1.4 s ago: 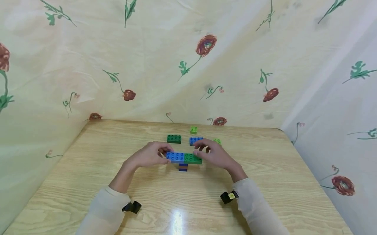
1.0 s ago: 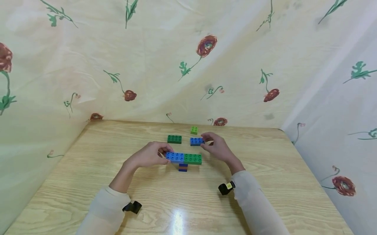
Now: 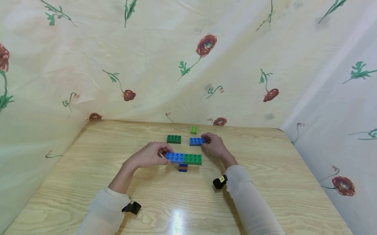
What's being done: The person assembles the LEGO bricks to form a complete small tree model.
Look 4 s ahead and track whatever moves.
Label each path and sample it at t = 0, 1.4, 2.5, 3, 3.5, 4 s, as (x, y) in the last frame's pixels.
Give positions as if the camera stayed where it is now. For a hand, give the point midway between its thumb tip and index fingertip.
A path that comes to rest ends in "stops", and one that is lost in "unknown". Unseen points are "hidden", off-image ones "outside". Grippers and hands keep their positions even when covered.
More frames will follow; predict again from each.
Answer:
blue 2x4 brick: (197, 142) (197, 140) (186, 142) (183, 148) (181, 153) (181, 154)
right hand: (208, 141) (207, 141) (198, 143) (194, 149) (192, 153) (193, 155)

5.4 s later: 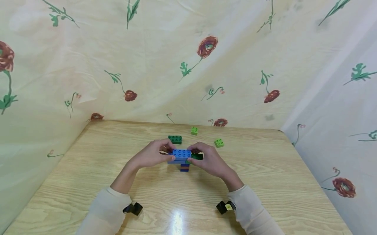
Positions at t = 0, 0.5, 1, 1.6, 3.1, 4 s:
right hand: (193, 156) (193, 156) (193, 155) (193, 156) (193, 156) (220, 136)

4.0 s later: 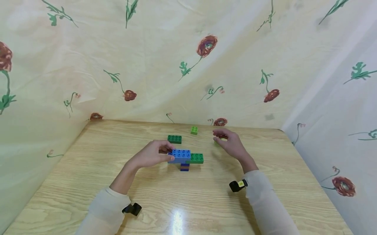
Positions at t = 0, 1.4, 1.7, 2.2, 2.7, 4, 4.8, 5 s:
lime green 2x2 brick: (217, 143) (217, 143) (214, 142) (201, 148) (196, 155) stops
right hand: (220, 135) (225, 142) (221, 141) (209, 148) (202, 154) stops

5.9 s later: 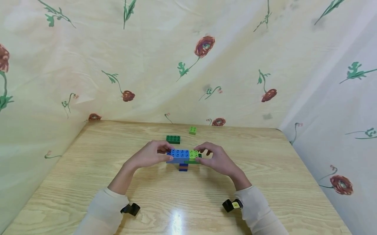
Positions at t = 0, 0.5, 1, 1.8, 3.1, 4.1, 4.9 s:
dark green 2x4 brick: (173, 139) (173, 139) (173, 139) (173, 139) (175, 136) (185, 152) (185, 152)
left hand: (179, 155) (175, 139) (175, 131) (174, 139) (174, 137) (184, 152) (185, 153)

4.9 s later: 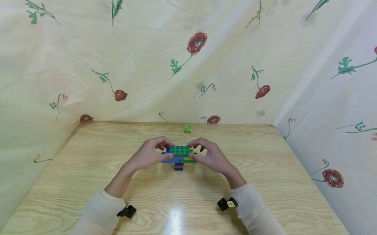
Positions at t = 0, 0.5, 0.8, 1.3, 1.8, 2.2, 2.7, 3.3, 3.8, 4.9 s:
right hand: (194, 151) (193, 150) (193, 151) (193, 151) (193, 151) (193, 151) (193, 151) (199, 135) (199, 127) (194, 128)

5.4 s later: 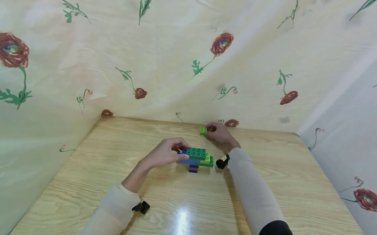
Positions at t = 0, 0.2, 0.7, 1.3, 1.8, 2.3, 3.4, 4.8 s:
lime green 2x2 brick: (203, 131) (203, 130) (203, 130) (200, 137) (198, 147) stops
left hand: (195, 153) (195, 153) (195, 153) (195, 154) (195, 153) (196, 153) (201, 150) (201, 147)
right hand: (211, 131) (211, 130) (212, 130) (209, 139) (208, 148) stops

